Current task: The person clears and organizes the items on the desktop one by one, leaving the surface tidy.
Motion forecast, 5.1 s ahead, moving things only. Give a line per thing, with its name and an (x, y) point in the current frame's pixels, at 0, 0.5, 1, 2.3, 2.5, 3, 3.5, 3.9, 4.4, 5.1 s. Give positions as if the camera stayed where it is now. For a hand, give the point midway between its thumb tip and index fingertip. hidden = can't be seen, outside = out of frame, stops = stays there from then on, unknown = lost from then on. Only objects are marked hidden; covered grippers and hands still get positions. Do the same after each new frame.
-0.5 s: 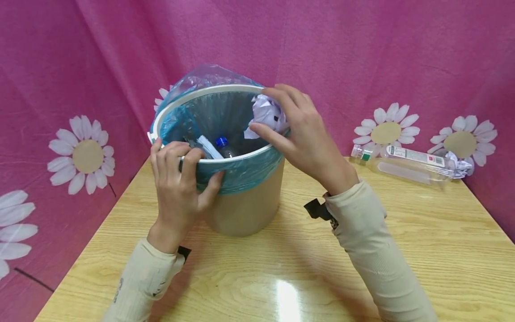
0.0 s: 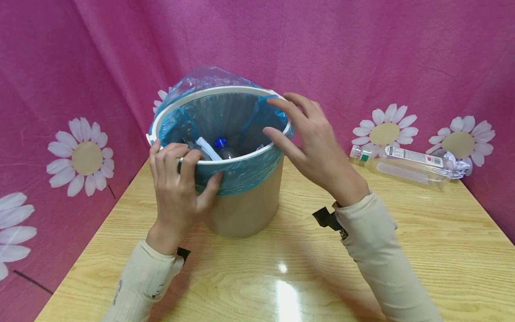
clear plastic bottle with label: (406, 164) (406, 164) (406, 164) (406, 164) (408, 161) (404, 166) (402, 170) (400, 170) (398, 165) (396, 154)
right hand: (271, 119) (300, 132) (325, 139) (389, 151) (395, 153) (401, 162) (402, 172) (398, 175) (397, 168) (393, 157)

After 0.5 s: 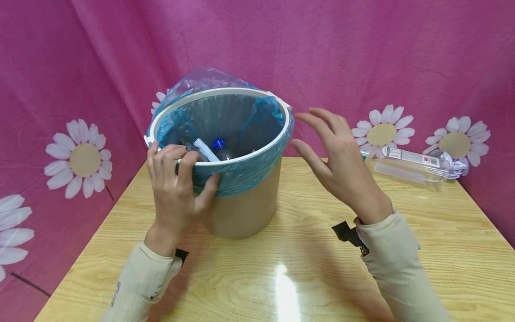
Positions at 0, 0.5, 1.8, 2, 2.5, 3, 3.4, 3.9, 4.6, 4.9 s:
clear plastic bottle with label: (403, 165) (403, 165) (403, 165) (403, 161) (400, 167) (398, 170) (396, 170) (394, 165) (392, 154) (387, 148)
right hand: (297, 132) (322, 140) (386, 151) (392, 153) (398, 162) (399, 172) (395, 175) (394, 168) (390, 158) (389, 153)

